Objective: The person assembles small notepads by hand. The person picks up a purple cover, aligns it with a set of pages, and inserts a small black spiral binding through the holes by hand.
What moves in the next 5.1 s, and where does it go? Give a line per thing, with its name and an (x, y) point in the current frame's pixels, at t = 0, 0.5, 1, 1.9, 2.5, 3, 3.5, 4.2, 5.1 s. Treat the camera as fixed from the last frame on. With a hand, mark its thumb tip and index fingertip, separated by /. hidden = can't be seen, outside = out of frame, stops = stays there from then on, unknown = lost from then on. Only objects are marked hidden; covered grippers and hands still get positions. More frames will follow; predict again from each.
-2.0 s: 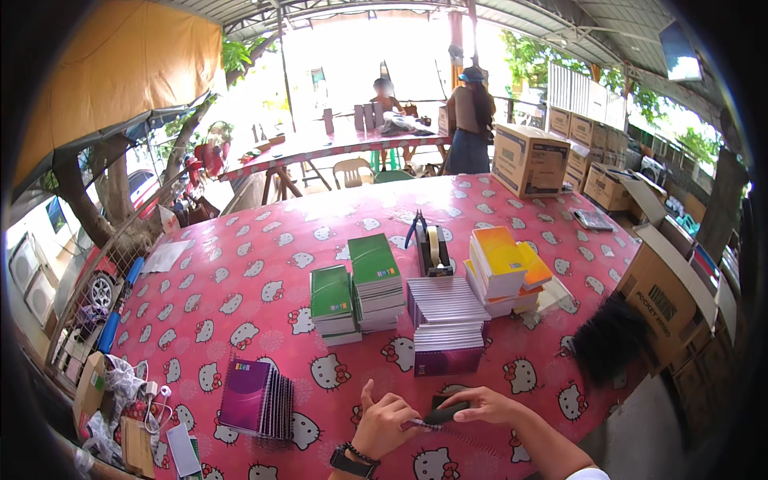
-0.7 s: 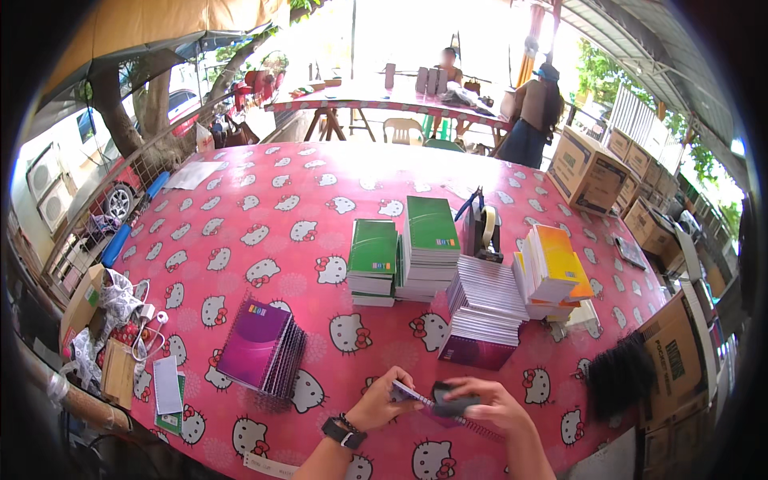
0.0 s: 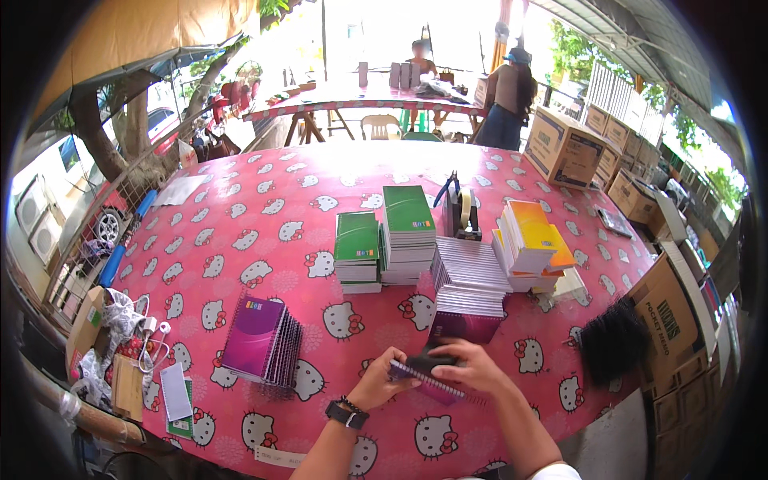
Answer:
purple notepad: (430, 383) (467, 343) (441, 332) (516, 326) (457, 353) (217, 317) (240, 336) (199, 357) (199, 357)
black spiral binding: (427, 378) (446, 309) (444, 316) (464, 324) (307, 310) (189, 286) (273, 331) hidden (267, 350)
left hand: (419, 383)/(406, 365) (419, 313)/(417, 295) (416, 311)/(415, 299) (409, 320)/(411, 311) (437, 318)/(428, 303) (180, 320)/(180, 312) (219, 336)/(221, 323) (222, 350)/(221, 332) (229, 346)/(226, 329)
right hand: (439, 377)/(435, 352) (432, 317)/(435, 294) (430, 320)/(431, 293) (422, 321)/(428, 305) (441, 323)/(439, 310) (463, 325)/(469, 287) (309, 300)/(307, 287) (258, 358)/(240, 326) (267, 318)/(273, 281)

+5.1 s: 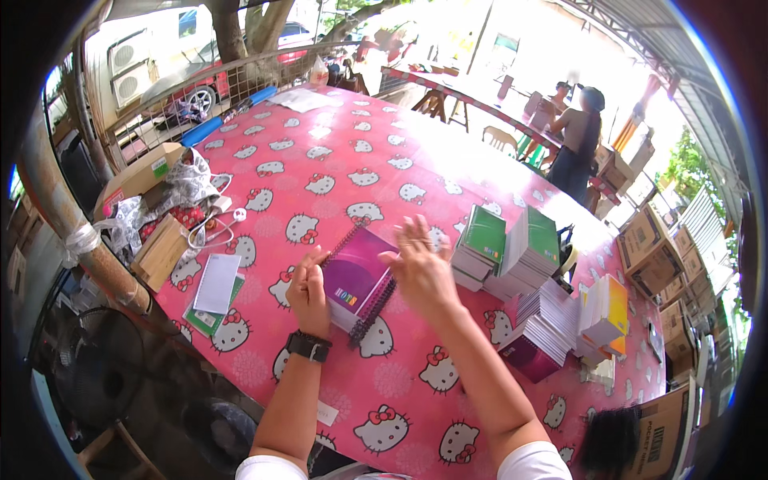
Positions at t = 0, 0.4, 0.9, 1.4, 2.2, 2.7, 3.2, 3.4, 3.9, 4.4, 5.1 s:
black rubber pad: (490, 373) (490, 373) (490, 373) (490, 373) (490, 373) (490, 373) (490, 373) (490, 373) (490, 373) (490, 373) (561, 442)
purple notepad: (529, 359) (529, 359) (529, 359) (529, 359) (529, 359) (529, 359) (529, 359) (529, 359) (529, 359) (537, 361) (484, 379)
left hand: (312, 268)/(317, 251) (310, 266)/(327, 260) (318, 272)/(327, 255) (315, 274)/(326, 264) (323, 271)/(329, 256) (312, 271)/(318, 250) (290, 288)/(288, 256) (451, 335)/(455, 312) (531, 360)/(545, 346) (544, 351)/(549, 343) (496, 384)/(504, 379)
right hand: (378, 262)/(396, 230) (293, 276)/(312, 233) (336, 222)/(365, 188) (322, 237)/(350, 193) (401, 241)/(390, 238) (389, 235)/(393, 237) outside outside outside (526, 471)/(524, 469) (522, 451)/(531, 449)

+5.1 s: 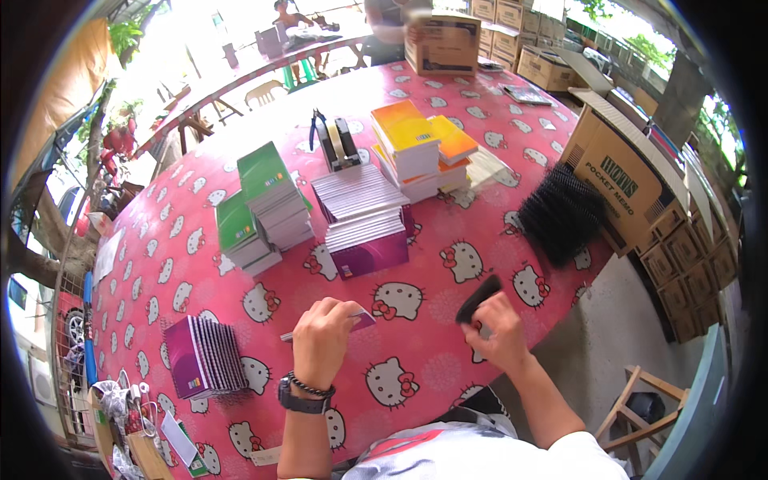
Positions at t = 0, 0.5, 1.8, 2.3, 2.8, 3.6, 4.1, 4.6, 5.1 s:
black rubber pad: (478, 300) (458, 288) (458, 288) (458, 288) (448, 296) (404, 310) (373, 324) (387, 289) (357, 344)
purple notepad: (342, 323) (351, 326) (338, 328) (327, 334) (336, 333) (357, 328) (362, 341) (358, 337) (348, 339)
black spiral binding: hidden hidden (406, 312) (404, 324) (406, 330) (423, 326) (413, 341) (407, 326) (351, 327)
left hand: (353, 318)/(353, 309) (368, 322)/(372, 309) (373, 328)/(371, 312) (383, 335)/(376, 324) (382, 337)/(378, 325) (371, 333)/(361, 323) (366, 348)/(355, 341) (360, 342)/(346, 335) (349, 339)/(334, 332)
right hand: (464, 329)/(469, 321) (523, 237)/(526, 227) (400, 321)/(388, 313) (411, 302)/(409, 275) (439, 311)/(455, 270) (428, 311)/(403, 305) (399, 334)/(380, 323) (403, 312)/(394, 265) (390, 358)/(362, 338)

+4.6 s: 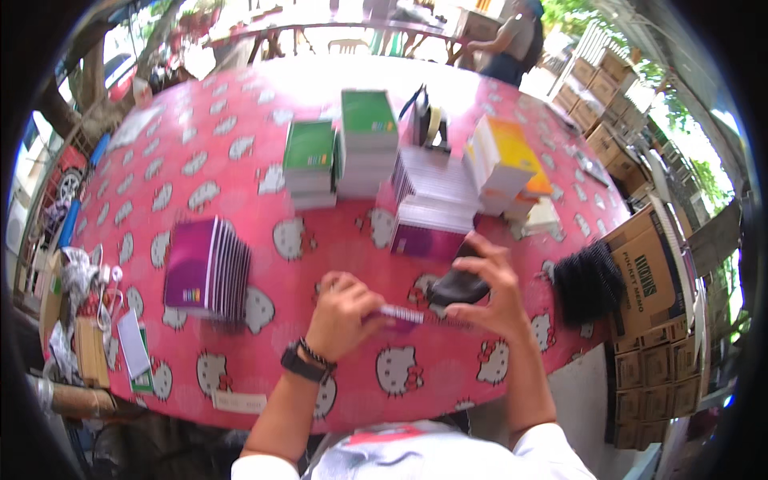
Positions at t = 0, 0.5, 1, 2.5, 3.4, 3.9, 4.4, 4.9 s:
black rubber pad: (458, 283) (409, 324) (431, 317) (430, 316) (426, 316) (449, 318) (430, 325) (414, 305)
black spiral binding: (442, 324) (391, 304) (396, 311) (434, 344) (386, 311) (431, 339) (424, 341) (407, 325)
left hand: (388, 321)/(378, 309) (378, 314)/(368, 301) (381, 317)/(371, 304) (388, 334)/(379, 322) (383, 320)/(374, 311) (397, 333)/(390, 321) (400, 335)/(389, 322) (397, 325)/(386, 268)
right hand: (446, 310)/(460, 263) (411, 348)/(404, 319) (427, 350)/(436, 301) (448, 331)/(421, 313) (416, 356)/(406, 319) (477, 319)/(435, 313) (449, 331)/(420, 315) (414, 316)/(411, 301)

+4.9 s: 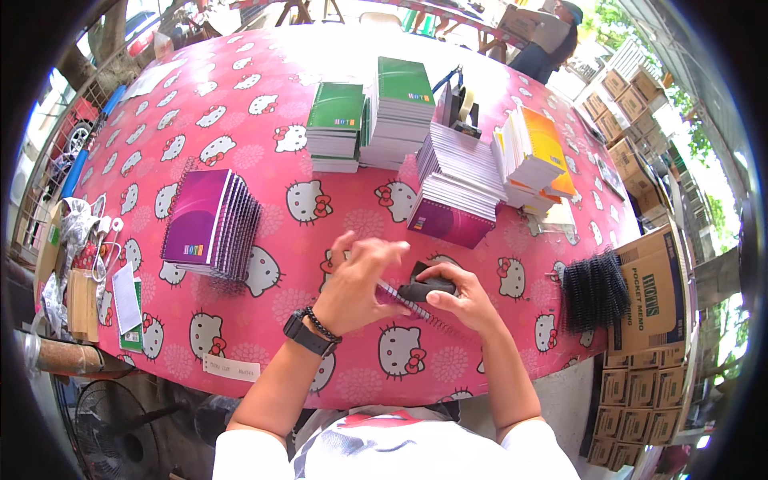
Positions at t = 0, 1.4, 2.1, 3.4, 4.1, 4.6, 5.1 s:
black rubber pad: (426, 287) (411, 271) (408, 251) (408, 251) (408, 251) (431, 262) (455, 273)
purple notepad: (391, 296) (404, 297) (425, 309) (205, 219) stops
black spiral binding: (415, 307) (412, 298) (430, 298) (249, 216) (235, 221) hidden hidden
left hand: (405, 305)/(404, 246) (395, 299)/(380, 269) (404, 301)/(397, 290) (177, 217)/(157, 194) (156, 235)/(177, 214) (373, 225)/(376, 207) (453, 211)/(461, 202)
right hand: (426, 298)/(421, 283) (408, 290)/(410, 261) (410, 301)/(418, 283) (244, 153)/(250, 149) (238, 165)/(235, 164) (404, 309)/(406, 289) (513, 327)/(518, 317)

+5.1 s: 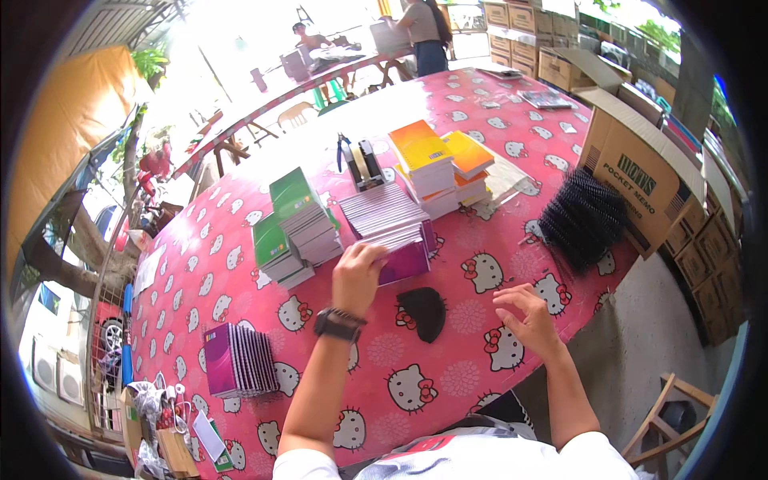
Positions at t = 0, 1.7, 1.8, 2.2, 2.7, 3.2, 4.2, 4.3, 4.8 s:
black rubber pad: (422, 312) (422, 312) (422, 312) (422, 312) (418, 322) (419, 317) (410, 336) (407, 354) (405, 348)
purple notepad: (401, 263) (360, 351) (360, 351) (361, 353) (354, 358) (356, 361) (371, 361) stops
black spiral binding: hidden (419, 326) (419, 326) (420, 337) (435, 358) (431, 361) (428, 365) (430, 366) (422, 362)
left hand: (383, 259)/(382, 249) (373, 352)/(375, 344) (373, 352)/(375, 344) (382, 355)/(377, 341) (396, 362)/(393, 351) (394, 369)/(389, 357) (396, 365)/(380, 348) (398, 366)/(377, 340) (385, 367)/(359, 351)
right hand: (498, 313)/(497, 301) (414, 336)/(408, 328) (412, 337)/(406, 330) (412, 349)/(403, 336) (430, 347)/(407, 311) (417, 333)/(411, 313) (413, 350)/(405, 339) (411, 357)/(402, 346) (411, 349)/(398, 342)

